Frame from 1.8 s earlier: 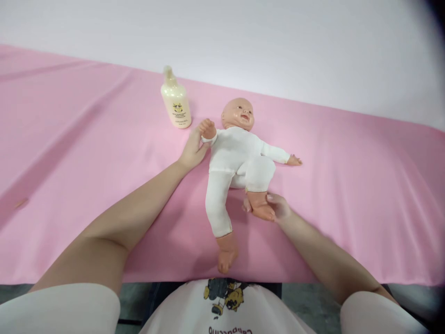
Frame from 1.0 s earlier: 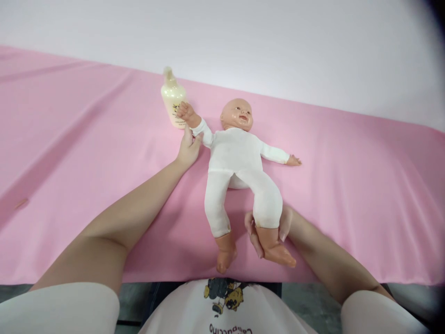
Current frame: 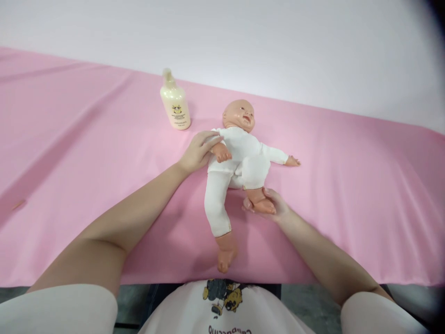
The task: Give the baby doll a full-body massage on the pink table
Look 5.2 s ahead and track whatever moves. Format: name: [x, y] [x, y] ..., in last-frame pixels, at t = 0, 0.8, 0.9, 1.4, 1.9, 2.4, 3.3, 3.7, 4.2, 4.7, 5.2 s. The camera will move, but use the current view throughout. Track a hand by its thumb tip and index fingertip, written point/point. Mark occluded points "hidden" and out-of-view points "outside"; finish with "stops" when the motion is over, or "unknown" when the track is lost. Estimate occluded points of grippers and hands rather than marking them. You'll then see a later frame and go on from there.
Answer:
left hand: [216, 152]/[223, 139] [203, 137]/[193, 123] [206, 139]/[194, 123] [209, 142]/[209, 125] [213, 148]/[224, 142] [213, 147]/[222, 138] [199, 134]/[197, 120] [210, 142]/[213, 131] [216, 150]/[226, 142] [214, 149]/[223, 139] [206, 138]/[202, 129]
right hand: [262, 189]/[245, 194] [276, 258]/[250, 241] [280, 260]/[256, 246] [302, 243]/[274, 242] [258, 185]/[248, 196] [258, 192]/[245, 198] [265, 248]/[258, 241] [274, 207]/[253, 211] [258, 189]/[245, 195] [262, 196]/[246, 200] [284, 237]/[255, 236]

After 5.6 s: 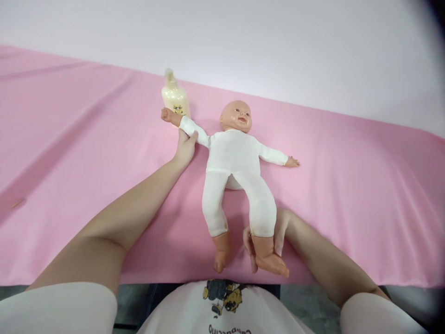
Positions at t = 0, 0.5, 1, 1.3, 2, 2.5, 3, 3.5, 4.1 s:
left hand: [198, 130]/[190, 120] [199, 133]/[196, 121] [219, 153]/[226, 142] [221, 153]/[227, 145] [204, 135]/[200, 125] [195, 128]/[186, 118] [200, 132]/[193, 119] [218, 151]/[225, 143] [215, 148]/[221, 137]
right hand: [282, 259]/[255, 257] [292, 248]/[264, 257] [267, 190]/[246, 190] [262, 184]/[245, 186] [274, 219]/[247, 221] [258, 239]/[246, 235] [279, 236]/[259, 244] [261, 186]/[250, 200] [263, 203]/[245, 213]

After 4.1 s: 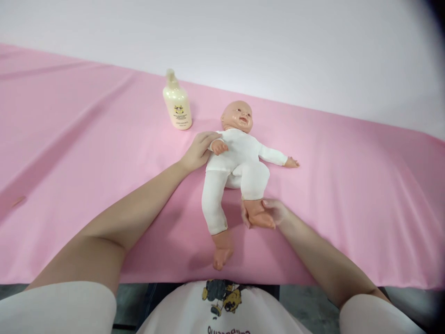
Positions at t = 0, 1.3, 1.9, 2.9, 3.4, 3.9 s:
left hand: [216, 148]/[221, 138] [201, 132]/[198, 128] [215, 151]/[225, 142] [188, 125]/[190, 122] [193, 126]/[189, 120] [202, 134]/[199, 120]
right hand: [263, 203]/[244, 213] [252, 194]/[244, 210] [265, 182]/[252, 189] [268, 238]/[251, 241] [276, 256]/[249, 250] unknown

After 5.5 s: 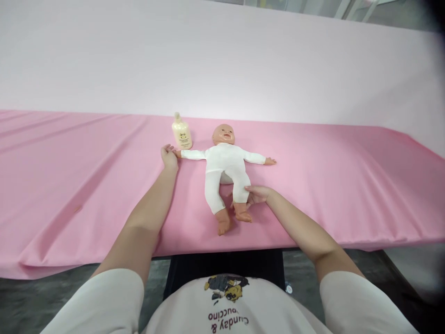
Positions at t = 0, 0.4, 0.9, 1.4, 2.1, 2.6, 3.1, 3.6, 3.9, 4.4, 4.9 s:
left hand: [179, 143]/[186, 140] [205, 160]/[209, 155] [220, 246]/[235, 230] [222, 228]/[228, 222] [220, 198]/[208, 175] [210, 186]/[220, 192] [194, 188]/[207, 191] [199, 177]/[208, 191] [189, 195]/[221, 198] [209, 194]/[228, 198] [221, 205]/[225, 198]
right hand: [238, 188]/[233, 201] [243, 200]/[246, 199] [227, 290]/[226, 285] [226, 282]/[227, 283] [259, 157]/[255, 157] [255, 150]/[256, 147] [250, 150]/[254, 145] [247, 153]/[249, 151] [248, 151]/[251, 149] [246, 152]/[249, 151] [243, 154]/[246, 148]

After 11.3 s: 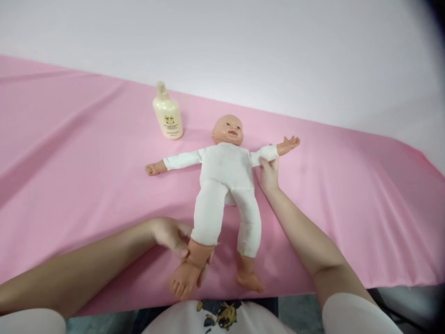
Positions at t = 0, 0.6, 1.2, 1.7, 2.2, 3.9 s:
left hand: [186, 258]/[212, 273] [201, 224]/[219, 230] [194, 233]/[209, 268] [200, 200]/[214, 233] [199, 236]/[213, 259] [202, 209]/[211, 247]
right hand: [261, 157]/[267, 146] [244, 172]/[238, 163] [262, 158]/[262, 151] [244, 172]/[235, 166] [258, 158]/[259, 147] [250, 168]/[248, 157]

